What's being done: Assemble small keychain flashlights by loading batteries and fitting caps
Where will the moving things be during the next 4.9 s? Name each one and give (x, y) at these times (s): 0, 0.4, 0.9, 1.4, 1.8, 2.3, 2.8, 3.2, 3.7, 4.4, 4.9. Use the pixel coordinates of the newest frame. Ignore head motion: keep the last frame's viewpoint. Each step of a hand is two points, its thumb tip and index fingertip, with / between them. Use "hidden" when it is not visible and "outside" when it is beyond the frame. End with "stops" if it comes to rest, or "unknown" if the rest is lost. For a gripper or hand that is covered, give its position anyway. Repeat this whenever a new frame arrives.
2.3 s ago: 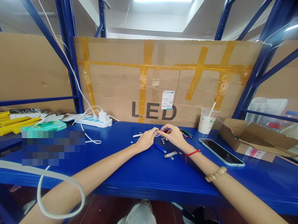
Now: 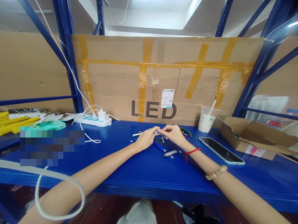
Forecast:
right hand: (158, 129)/(161, 134) (158, 130)/(161, 131) (158, 132)/(160, 132) (159, 130)/(159, 131) (161, 129)/(161, 130) (165, 134)/(165, 137) (164, 136)/(163, 136) (165, 138)/(165, 137) (167, 138)/(163, 137) (164, 136)/(163, 134) (166, 138)/(163, 135)

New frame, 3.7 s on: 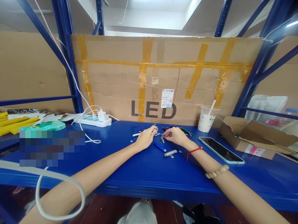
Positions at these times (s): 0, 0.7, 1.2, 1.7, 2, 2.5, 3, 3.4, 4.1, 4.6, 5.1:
right hand: (167, 137)/(163, 136) (164, 136)/(163, 134) (166, 138)/(163, 135) (164, 137)/(163, 135) (166, 133)/(161, 132) (164, 137)/(161, 136) (165, 135)/(162, 134) (164, 134)/(162, 134) (162, 130)/(163, 131) (161, 129)/(160, 129) (159, 129)/(159, 130)

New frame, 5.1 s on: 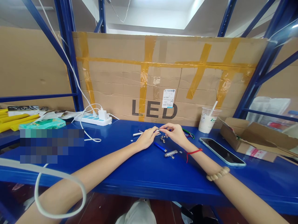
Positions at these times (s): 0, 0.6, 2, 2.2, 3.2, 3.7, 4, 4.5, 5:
blue flashlight body: (156, 131) (156, 132) (155, 131) (155, 130) (156, 132) (156, 133) (155, 134) (156, 137) (157, 138)
left hand: (159, 130)/(160, 134) (160, 132)/(162, 133) (158, 130)/(162, 129) (157, 130)/(160, 130) (159, 133)/(162, 133) (159, 134)/(161, 134) (158, 135)/(161, 135) (162, 139)/(165, 139) (163, 139)/(165, 142)
right hand: (160, 129)/(160, 130) (160, 130)/(160, 130) (159, 130)/(159, 130) (159, 130)/(159, 128) (161, 131)/(159, 133) (158, 133)/(159, 135) (158, 136)/(160, 137) (161, 137)/(162, 139) (162, 136)/(164, 138)

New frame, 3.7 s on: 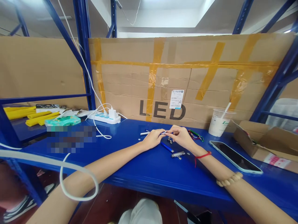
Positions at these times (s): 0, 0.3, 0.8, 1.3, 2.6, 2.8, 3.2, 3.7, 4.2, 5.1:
left hand: (165, 134)/(168, 134) (165, 135)/(168, 135) (169, 139)/(172, 139) (169, 140)/(172, 142) (170, 138)/(173, 133) (169, 140)/(172, 133) (170, 136)/(173, 135) (169, 132)/(170, 138) (168, 132)/(167, 138) (167, 135)/(168, 133)
right hand: (165, 133)/(166, 136) (165, 136)/(167, 137) (168, 137)/(169, 140) (169, 137)/(170, 138) (166, 137)/(169, 142) (166, 137)/(170, 142) (166, 138)/(167, 140) (166, 136)/(168, 137) stops

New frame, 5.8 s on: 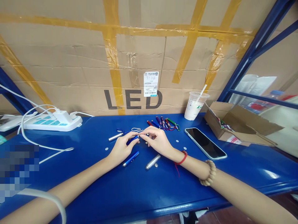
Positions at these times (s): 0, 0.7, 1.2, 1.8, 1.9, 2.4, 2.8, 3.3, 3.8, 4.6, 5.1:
left hand: (139, 138)/(141, 135) (139, 141)/(144, 140) (141, 143)/(142, 144) (140, 142)/(139, 143) (140, 142)/(139, 143) (140, 142)/(141, 142) (140, 142)/(141, 141) (138, 139)/(142, 137) (139, 142)/(143, 142) (140, 143)/(138, 144) (140, 142)/(141, 141)
right hand: (141, 135)/(139, 136) (145, 139)/(140, 140) (144, 141)/(142, 142) (141, 140)/(142, 142) (141, 141)/(142, 142) (143, 140)/(143, 140) (142, 140)/(142, 143) (144, 138)/(142, 136) (144, 139)/(143, 140) (142, 140)/(142, 141) (140, 139)/(142, 147)

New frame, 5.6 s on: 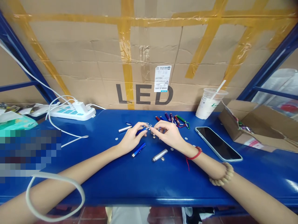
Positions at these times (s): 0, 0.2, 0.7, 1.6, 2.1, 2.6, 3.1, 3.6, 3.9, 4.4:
blue flashlight body: (143, 129) (134, 124) (122, 115) (121, 118) (132, 125) (132, 125) (134, 129) (134, 127) (132, 125) (135, 128)
left hand: (146, 129)/(148, 127) (140, 122)/(142, 121) (126, 111)/(128, 115) (125, 117)/(124, 118) (135, 125)/(134, 124) (136, 126)/(134, 124) (138, 129)/(136, 126) (137, 129)/(136, 124) (134, 128)/(134, 123) (137, 131)/(137, 127)
right hand: (152, 128)/(154, 132) (157, 126)/(159, 130) (162, 134)/(167, 137) (154, 134)/(148, 130) (152, 135)/(149, 134) (154, 135)/(149, 133) (152, 135)/(149, 134) (150, 135)/(150, 135) stops

